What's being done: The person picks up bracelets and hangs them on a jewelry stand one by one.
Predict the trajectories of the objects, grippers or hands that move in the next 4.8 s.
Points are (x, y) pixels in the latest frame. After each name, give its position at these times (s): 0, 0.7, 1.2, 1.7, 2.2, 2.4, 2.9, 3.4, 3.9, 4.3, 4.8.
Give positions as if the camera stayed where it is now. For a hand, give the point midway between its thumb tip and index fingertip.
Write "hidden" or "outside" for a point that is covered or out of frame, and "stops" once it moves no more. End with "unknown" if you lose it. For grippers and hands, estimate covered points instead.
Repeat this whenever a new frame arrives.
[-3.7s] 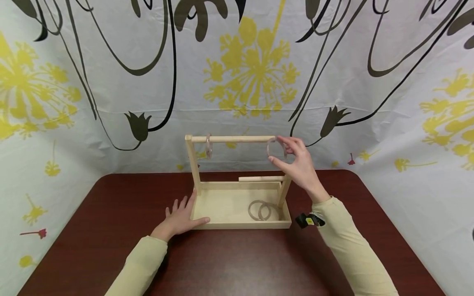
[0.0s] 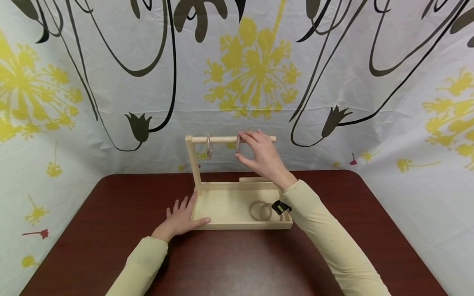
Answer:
pale pink bangle bracelet: (238, 145) (230, 145) (226, 145) stops
right hand: (242, 144) (233, 145) (229, 145) (229, 145) (237, 147) (246, 152) (273, 168) (293, 182) (292, 195) (289, 201) (288, 206)

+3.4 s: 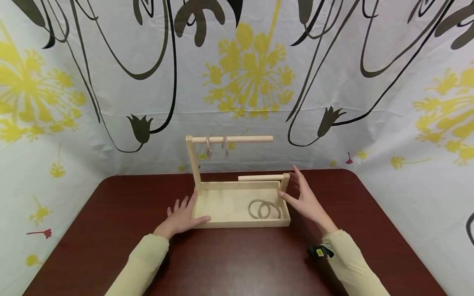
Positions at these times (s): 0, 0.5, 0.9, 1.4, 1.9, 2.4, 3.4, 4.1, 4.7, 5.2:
left hand: (206, 203) (206, 202) (211, 200) (232, 199) (250, 201) (264, 204) (272, 206) (271, 210) (275, 206) (273, 206)
right hand: (290, 180) (289, 193) (287, 199) (286, 203) stops

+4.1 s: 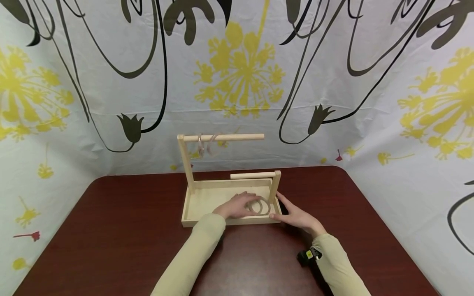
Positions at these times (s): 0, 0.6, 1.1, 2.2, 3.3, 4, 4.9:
pale pink bangle bracelet: (253, 206) (252, 204) (251, 204) (239, 203) (216, 202) (216, 199) (220, 192)
pale pink bangle bracelet: (260, 207) (259, 206) (257, 206) (247, 207) stops
left hand: (263, 207) (267, 203) (266, 203) (248, 201) (226, 200) (224, 197) (228, 190)

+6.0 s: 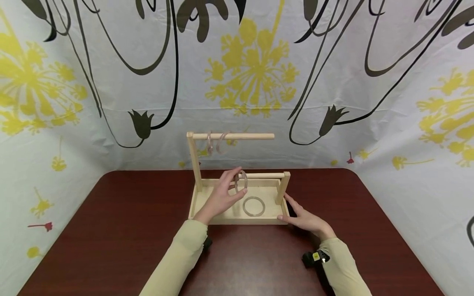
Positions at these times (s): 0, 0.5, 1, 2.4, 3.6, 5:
pale pink bangle bracelet: (241, 182) (247, 182) (251, 182) (258, 180) (275, 181) (276, 180)
left hand: (249, 178) (255, 180) (257, 179) (265, 178) (281, 179) (254, 174)

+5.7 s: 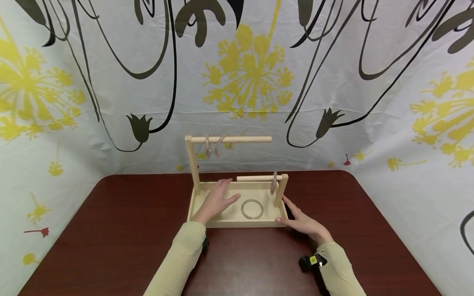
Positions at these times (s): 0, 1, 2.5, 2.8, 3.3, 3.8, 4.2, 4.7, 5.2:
pale pink bangle bracelet: (252, 209) (252, 209) (244, 208) (240, 208) (234, 208) (233, 208) (230, 207) (229, 205) (229, 202)
left hand: (241, 187) (256, 203) (251, 207) (247, 207) (241, 208) (242, 207) (238, 206) (237, 203) (238, 199)

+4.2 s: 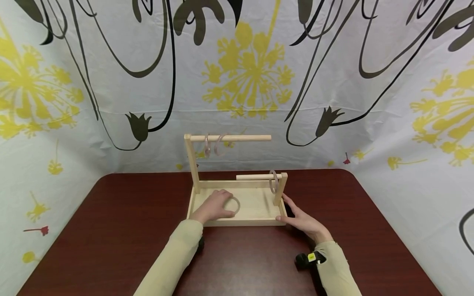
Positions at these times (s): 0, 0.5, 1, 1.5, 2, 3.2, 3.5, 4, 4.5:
pale pink bangle bracelet: (230, 206) (229, 204) (229, 201) (230, 199) (229, 196) (235, 183) (241, 183) (245, 183) (252, 182)
left hand: (238, 205) (237, 202) (237, 198) (238, 196) (236, 193) (241, 180) (247, 180) (251, 179) (256, 179)

